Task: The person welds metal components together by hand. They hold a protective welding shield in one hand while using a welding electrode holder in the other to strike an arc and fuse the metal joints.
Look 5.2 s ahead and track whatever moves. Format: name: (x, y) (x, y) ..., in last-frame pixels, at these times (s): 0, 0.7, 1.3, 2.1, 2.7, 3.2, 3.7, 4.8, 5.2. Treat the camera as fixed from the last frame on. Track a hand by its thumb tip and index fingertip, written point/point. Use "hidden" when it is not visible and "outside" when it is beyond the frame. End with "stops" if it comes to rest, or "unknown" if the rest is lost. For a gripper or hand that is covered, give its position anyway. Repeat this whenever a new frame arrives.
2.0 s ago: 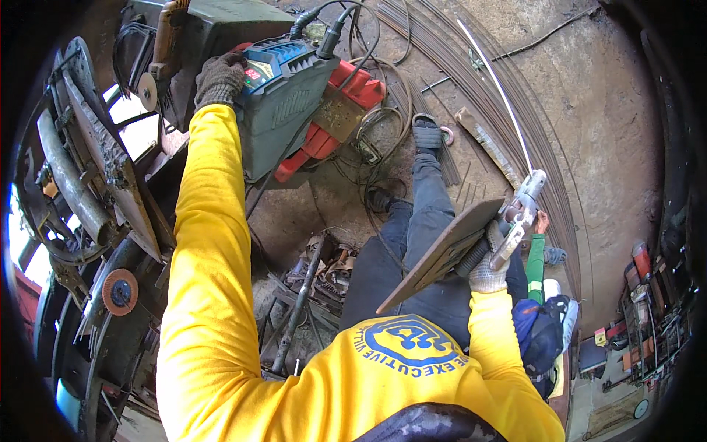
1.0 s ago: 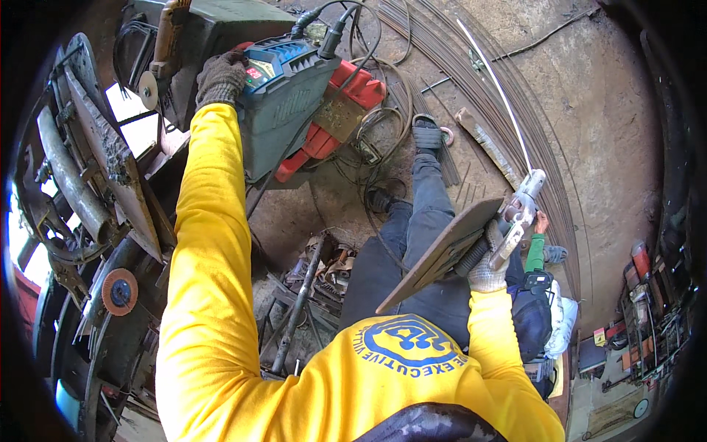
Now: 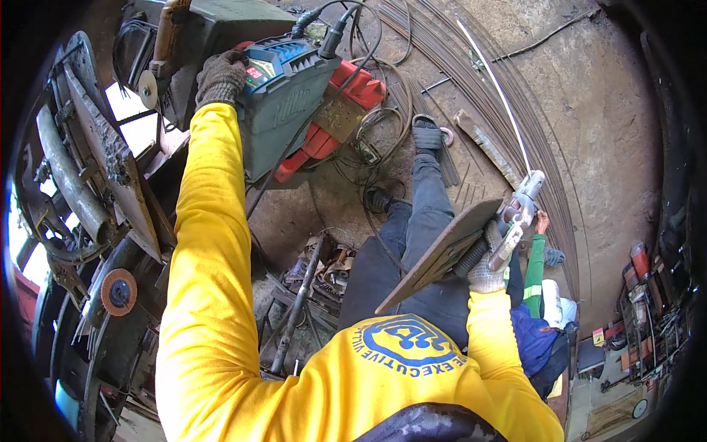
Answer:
handheld welding shield: (442, 253) (442, 252) (441, 252) (441, 248) (434, 312) (302, 424) (291, 404) (286, 405) (282, 403)
electrode holder with welding rod: (517, 217) (517, 216) (517, 215) (517, 216) (579, 282) outside (267, 427) (261, 401) (266, 401)
left hand: (239, 63)/(239, 54) (239, 64)/(239, 54) (240, 63)/(240, 54) (234, 64)/(229, 52) (358, 395)/(370, 355) (310, 417)/(300, 414) (312, 410)/(303, 403) (311, 415)/(305, 410) (308, 415)/(301, 411)
right hand: (492, 225)/(499, 210) (493, 224)/(494, 209) (492, 225)/(495, 210) (492, 226)/(490, 213) (515, 274)/(538, 253) (333, 440)/(323, 438) (278, 425)/(262, 413) (274, 403)/(258, 391) (281, 401)/(264, 393)

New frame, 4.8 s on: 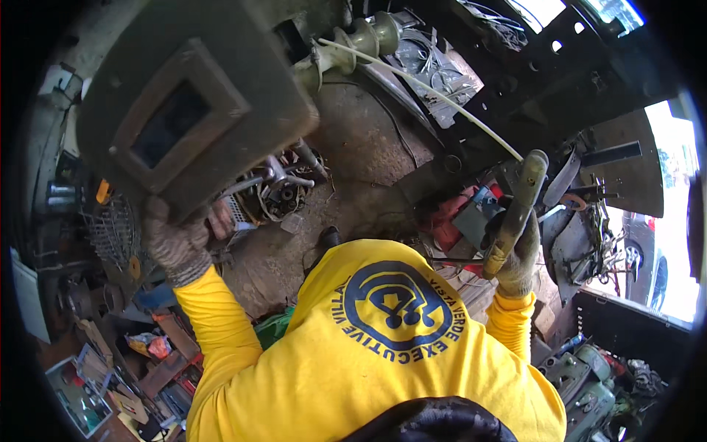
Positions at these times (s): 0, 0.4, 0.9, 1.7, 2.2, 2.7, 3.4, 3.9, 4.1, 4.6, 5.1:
handheld welding shield: (190, 108) (206, 97) (257, 95) (162, 80) (232, 82) (273, 88) (221, 85) (215, 84) (250, 89) (273, 85) (227, 83)
left hand: (159, 204)/(160, 170) (157, 191)/(154, 157) (189, 180)/(187, 148) (122, 169)/(124, 150) (164, 157)/(172, 123) (197, 154)/(187, 118) (146, 160)/(159, 128) (152, 162)/(160, 126) (174, 154)/(172, 122) (189, 139)/(188, 109) (153, 149)/(165, 115)
right hand: (495, 228)/(507, 200) (481, 236)/(499, 208) (485, 228)/(500, 204) (488, 234)/(499, 212) (477, 232)/(494, 210) (492, 228)/(495, 205) (491, 231)/(501, 204) (481, 232)/(496, 211) (480, 233)/(494, 211) (492, 232)/(502, 203) (486, 238)/(498, 204)

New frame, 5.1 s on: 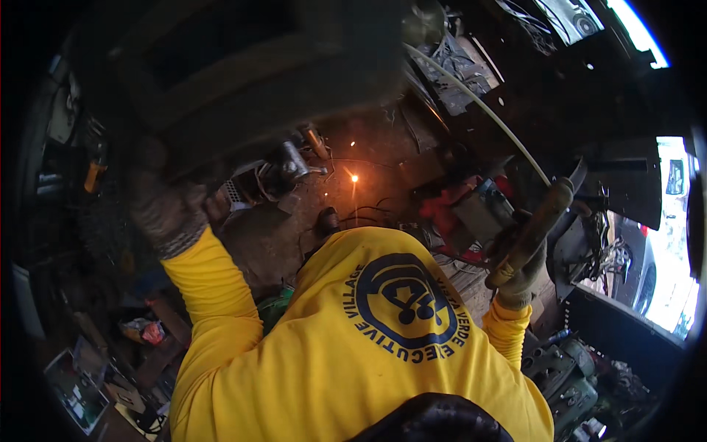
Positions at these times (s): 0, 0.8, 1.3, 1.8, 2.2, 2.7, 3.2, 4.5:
handheld welding shield: (237, 61) (303, 66) (313, 67) (180, 50) (290, 60) (308, 66) (160, 54) (200, 51)
left hand: (143, 148)/(156, 102) (195, 142)/(185, 113) (205, 142)/(201, 110) (109, 156)/(116, 120) (189, 148)/(191, 95) (199, 137)/(191, 91) (100, 160)/(110, 122) (116, 155)/(128, 108)
right hand: (505, 249)/(518, 214) (503, 244)/(516, 214) (506, 243)/(516, 214) (498, 240)/(513, 218) (504, 240)/(516, 214) (506, 263)/(519, 212) (504, 247)/(515, 213) (505, 248)/(516, 212)

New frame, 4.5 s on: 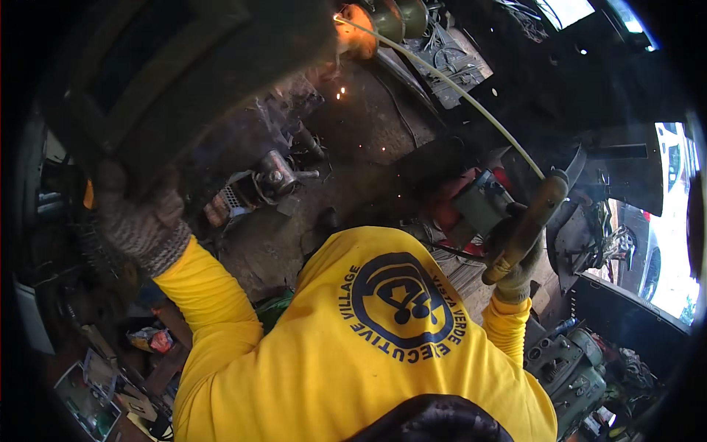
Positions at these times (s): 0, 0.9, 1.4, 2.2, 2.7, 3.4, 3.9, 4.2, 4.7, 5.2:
handheld welding shield: (177, 69) (274, 74) (152, 67) (259, 82) (152, 90) (224, 95) (207, 84) (145, 89) (259, 95) (251, 82)
electrode holder with welding rod: (530, 227) (528, 222) (531, 228) (529, 236) (525, 252) (522, 247) (530, 249) (524, 249) (527, 248) (540, 249)
left hand: (105, 179)/(113, 132) (170, 159)/(161, 128) (96, 169)/(102, 139) (162, 177)/(159, 139) (102, 208)/(104, 166) (148, 213)/(155, 157) (122, 202)/(138, 155) (96, 203)/(98, 161) (169, 188)/(166, 140) (150, 189)/(148, 142)
right hand: (501, 244)/(512, 206) (522, 245)/(512, 205) (502, 234)/(514, 206) (509, 251)/(516, 216) (498, 267)/(509, 230) (495, 265)/(502, 230) (507, 276)/(515, 222) (499, 257)/(507, 229) (499, 259)/(510, 229) (516, 262)/(523, 221)

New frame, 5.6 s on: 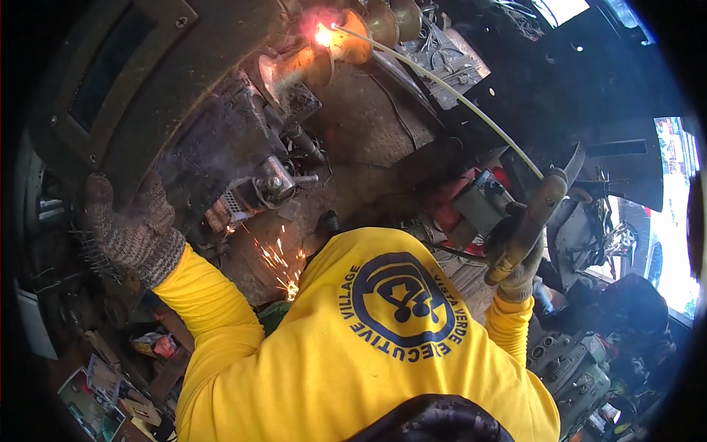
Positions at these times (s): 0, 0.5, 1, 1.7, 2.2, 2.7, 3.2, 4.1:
handheld welding shield: (141, 77) (262, 77) (280, 76) (170, 75) (220, 74) (211, 69) (167, 79) (235, 78)
electrode holder with welding rod: (530, 227) (525, 223) (527, 224) (525, 224) (527, 221) (551, 216) (560, 212) (552, 208)
left hand: (94, 183)/(96, 149) (177, 163)/(182, 124) (176, 170)/(177, 133) (105, 183)/(107, 147) (136, 177)/(143, 136) (133, 178)/(148, 125) (110, 185)/(114, 153) (156, 171)/(158, 133)
right hand: (503, 245)/(511, 206) (498, 236)/(507, 205) (504, 244)/(508, 205) (505, 231)/(509, 206) (500, 249)/(510, 205) (530, 231)/(534, 193) (539, 221)/(543, 189) (531, 223)/(536, 189)

